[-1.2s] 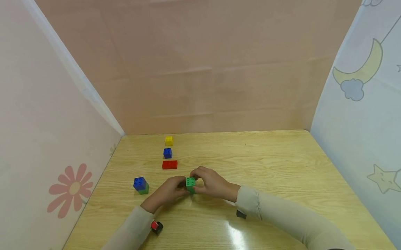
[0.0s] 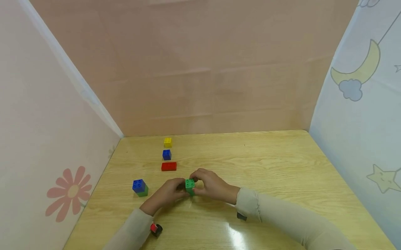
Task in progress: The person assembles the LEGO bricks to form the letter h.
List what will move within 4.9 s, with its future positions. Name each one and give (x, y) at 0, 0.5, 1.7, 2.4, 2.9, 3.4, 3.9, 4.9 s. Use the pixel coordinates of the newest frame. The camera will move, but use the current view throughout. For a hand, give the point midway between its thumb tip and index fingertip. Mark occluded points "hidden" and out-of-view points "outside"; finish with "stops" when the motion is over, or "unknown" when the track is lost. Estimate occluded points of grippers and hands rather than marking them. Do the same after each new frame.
blue and green brick stack: (140, 187) (140, 187) (140, 187) (140, 187) (140, 187) (141, 187) (143, 189) (150, 192)
left hand: (193, 193) (193, 192) (193, 192) (145, 177) (142, 185) (143, 187) (144, 192) (150, 198)
right hand: (193, 187) (193, 188) (193, 189) (194, 173) (186, 165) (184, 165) (179, 166) (177, 167)

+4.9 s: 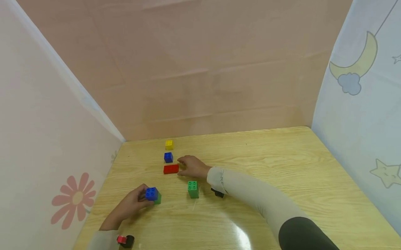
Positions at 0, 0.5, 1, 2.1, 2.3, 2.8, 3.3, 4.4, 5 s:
blue and green brick stack: (153, 195) (155, 195) (156, 195) (158, 194) (160, 193) (164, 190) (167, 189) (173, 189) (175, 189)
flat red brick: (171, 169) (171, 169) (172, 169) (177, 164) (178, 161) (178, 162) (176, 171) (180, 179) (181, 182)
left hand: (153, 201) (155, 201) (155, 201) (157, 200) (159, 199) (164, 196) (166, 195) (175, 193) (177, 193)
right hand: (179, 169) (178, 169) (178, 169) (184, 164) (185, 162) (186, 164) (185, 174) (189, 184) (189, 185)

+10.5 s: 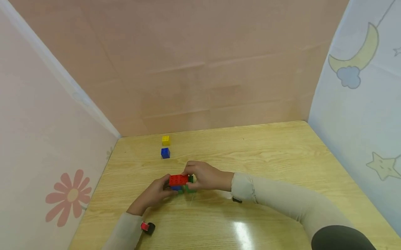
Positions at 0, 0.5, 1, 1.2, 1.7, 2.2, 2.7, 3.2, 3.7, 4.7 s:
right hand: (187, 183) (187, 184) (187, 183) (187, 183) (179, 162) (177, 154) (174, 156) (173, 155) stops

